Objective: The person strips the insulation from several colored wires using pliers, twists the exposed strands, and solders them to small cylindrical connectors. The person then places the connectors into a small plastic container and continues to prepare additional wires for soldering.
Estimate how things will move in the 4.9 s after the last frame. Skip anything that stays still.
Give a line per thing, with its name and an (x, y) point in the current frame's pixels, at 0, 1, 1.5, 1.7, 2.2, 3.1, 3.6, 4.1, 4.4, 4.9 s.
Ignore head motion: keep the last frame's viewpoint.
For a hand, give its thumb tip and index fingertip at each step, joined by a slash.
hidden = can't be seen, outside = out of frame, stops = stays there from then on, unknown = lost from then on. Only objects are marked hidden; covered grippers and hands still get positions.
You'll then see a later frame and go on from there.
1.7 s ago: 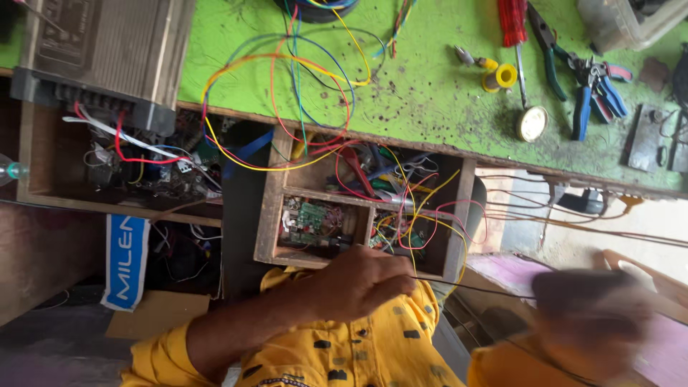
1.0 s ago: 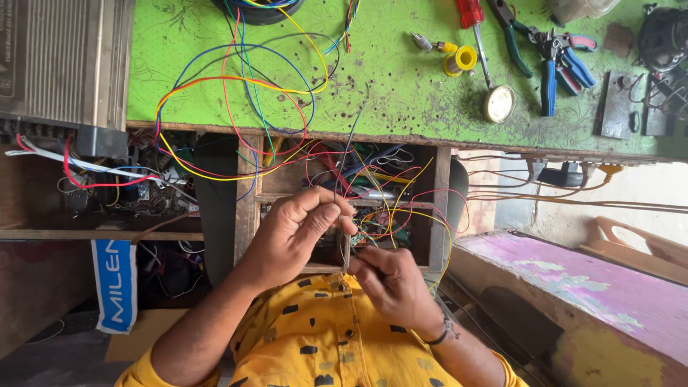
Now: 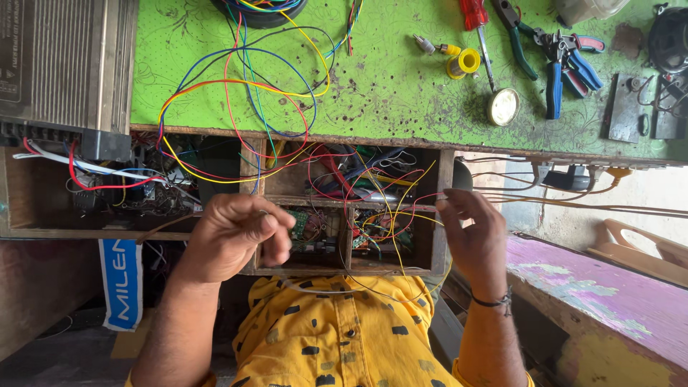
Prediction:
bunch of thin red, yellow and black wires: (360, 258) (339, 225) (325, 221) (328, 221) (346, 263) (371, 252) (360, 247) (412, 226) (386, 235) (369, 225)
left hand: (270, 225)/(286, 230) (167, 210)/(199, 197) (178, 190)/(208, 185) (179, 189)/(210, 184) outside (245, 204)/(248, 201) (255, 289)/(276, 293) (335, 248)/(347, 248) outside (101, 375)/(128, 362)
right hand: (439, 204)/(445, 195) (410, 210)/(412, 201) (363, 242)/(366, 231) (365, 242)/(370, 231) (378, 238)/(384, 217) (533, 342)/(504, 364) (404, 300)/(391, 303) (607, 312)/(566, 282) (467, 256)/(457, 148) (474, 197)/(470, 185)

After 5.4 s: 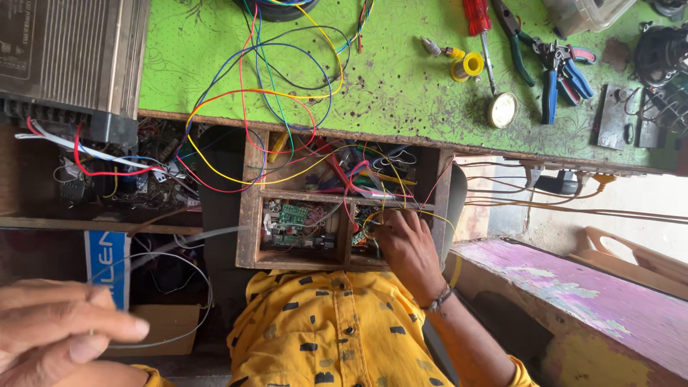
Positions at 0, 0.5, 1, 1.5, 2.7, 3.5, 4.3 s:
bunch of thin red, yellow and black wires: (349, 215) (352, 272) (351, 240) (315, 262) (361, 249) (363, 238) (299, 184)
left hand: (108, 326)/(140, 311) (232, 243)/(253, 255) (265, 282)/(276, 274) (283, 229)/(302, 240) (371, 279)/(377, 219) (352, 250)/(348, 248) outside
right hand: (376, 242)/(372, 226) (465, 329)/(477, 305) (654, 352)/(641, 331) (310, 293)/(327, 297) (375, 272)/(363, 260) (380, 239)/(374, 234) (478, 251)/(469, 238)

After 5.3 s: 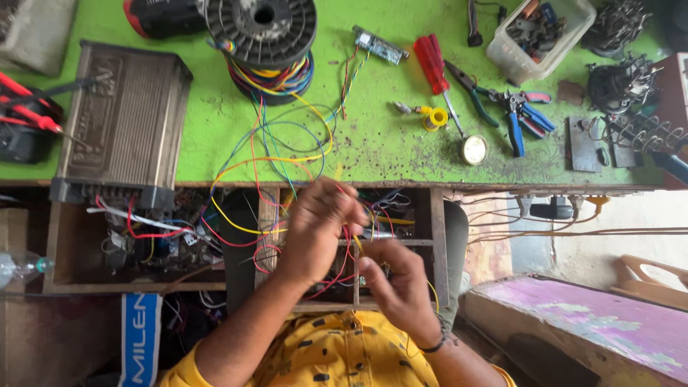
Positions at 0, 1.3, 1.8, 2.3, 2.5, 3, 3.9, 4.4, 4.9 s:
bunch of thin red, yellow and black wires: (355, 239) (366, 216) (363, 217) (358, 222) (358, 224) (356, 222) (337, 181) (332, 180) (331, 181)
left hand: (348, 200)/(355, 202) (347, 195)/(354, 185) (354, 204)/(360, 183) (348, 204)/(357, 187) (349, 208)/(356, 190) (339, 201)/(344, 190) (258, 153)/(257, 140) (249, 157)/(246, 145) (249, 159)/(246, 148)
right hand: (362, 264)/(364, 256) (372, 232)/(366, 237) (377, 229)/(370, 240) (372, 231)/(365, 241) (371, 232)/(364, 240) (372, 233)/(363, 238) (412, 210)/(400, 206) (407, 204)/(402, 201) (407, 206)/(401, 204)

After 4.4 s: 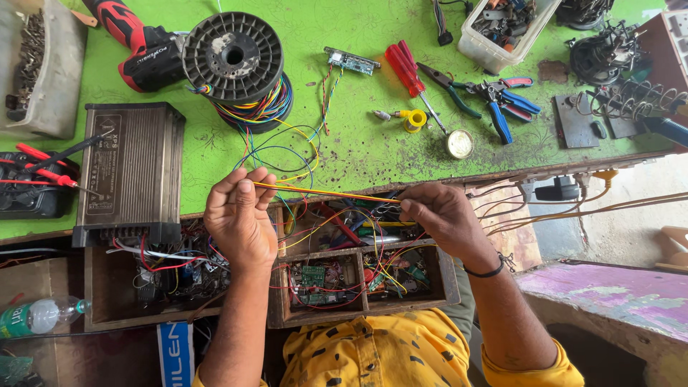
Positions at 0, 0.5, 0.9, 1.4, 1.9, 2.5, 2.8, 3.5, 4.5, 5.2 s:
bunch of thin red, yellow and black wires: (328, 193) (328, 195) (332, 196) (357, 164) (359, 161) (360, 161) (343, 166) (344, 166) (348, 161) (389, 135)
left hand: (246, 183)/(242, 172) (247, 185)/(243, 175) (251, 190)/(248, 180) (289, 154)/(289, 148) (291, 148)/(288, 138) (293, 151)/(291, 142) (276, 145)/(270, 140) (273, 145)/(265, 141) (280, 150)/(272, 143) (386, 142)/(387, 134)
right hand: (406, 206)/(402, 204) (406, 208)/(401, 207) (408, 208)/(406, 208) (422, 171)/(421, 170) (423, 172)/(424, 170) (426, 175)/(425, 174) (413, 190)/(411, 187) (418, 192)/(416, 192) (423, 182)/(420, 183) (392, 145)/(393, 136)

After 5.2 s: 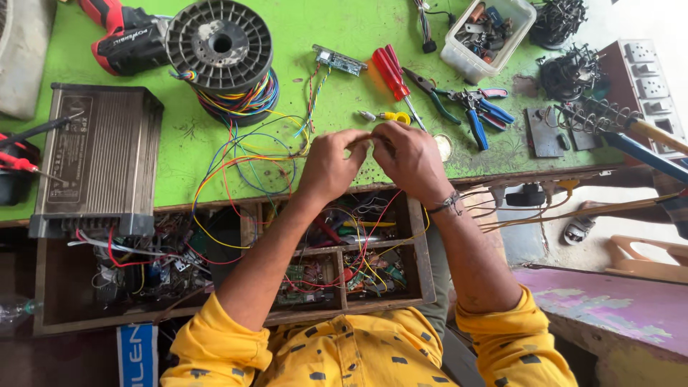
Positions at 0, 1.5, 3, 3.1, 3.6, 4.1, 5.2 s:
bunch of thin red, yellow and black wires: (371, 137) (369, 117) (358, 125) (357, 126) (348, 119) (354, 168) (343, 156)
blue-handled wire cutters: (480, 114) (484, 109) (370, 144) (371, 144) (375, 145) (478, 109) (479, 123)
left hand: (368, 144)/(369, 135) (346, 108)/(345, 115) (357, 120)/(353, 124) (357, 119)/(354, 123) (346, 112)/(347, 112) (227, 169)/(229, 158) (349, 160)/(352, 151)
right hand: (374, 146)/(375, 137) (471, 107)/(492, 88) (366, 158)/(364, 143) (365, 158)/(365, 143) (370, 154)/(368, 140) (469, 111)/(491, 94) (355, 167)/(347, 171)

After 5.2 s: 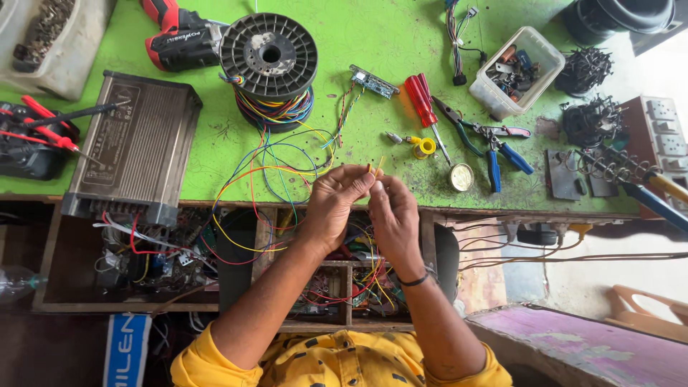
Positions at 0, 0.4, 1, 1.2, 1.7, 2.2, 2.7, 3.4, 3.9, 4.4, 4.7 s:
bunch of thin red, yellow and black wires: (375, 174) (370, 189) (367, 206) (367, 203) (364, 203) (301, 179) (302, 177) (361, 149) (387, 160) (381, 152) (385, 141)
blue-handled wire cutters: (501, 156) (501, 156) (501, 156) (501, 156) (501, 156) (501, 156) (501, 156) (501, 156) (501, 156) (508, 155) (405, 187)
left hand: (370, 178)/(374, 169) (362, 190)/(369, 174) (354, 201)/(359, 184) (354, 198)/(357, 181) (339, 184)/(341, 172) (211, 144)/(198, 134) (206, 141)/(194, 131) (331, 152)/(324, 137) (385, 160)/(384, 156) (385, 146)/(384, 154) (382, 137)/(384, 143)
right hand: (375, 185)/(366, 187) (365, 206)/(359, 207) (366, 209)/(353, 220) (361, 212)/(352, 211) (364, 214)/(344, 218) (365, 213)/(357, 207) (374, 211)/(370, 204) (389, 153)/(390, 153) (403, 159)/(408, 150) (497, 148)/(532, 134) (409, 191)/(404, 176)

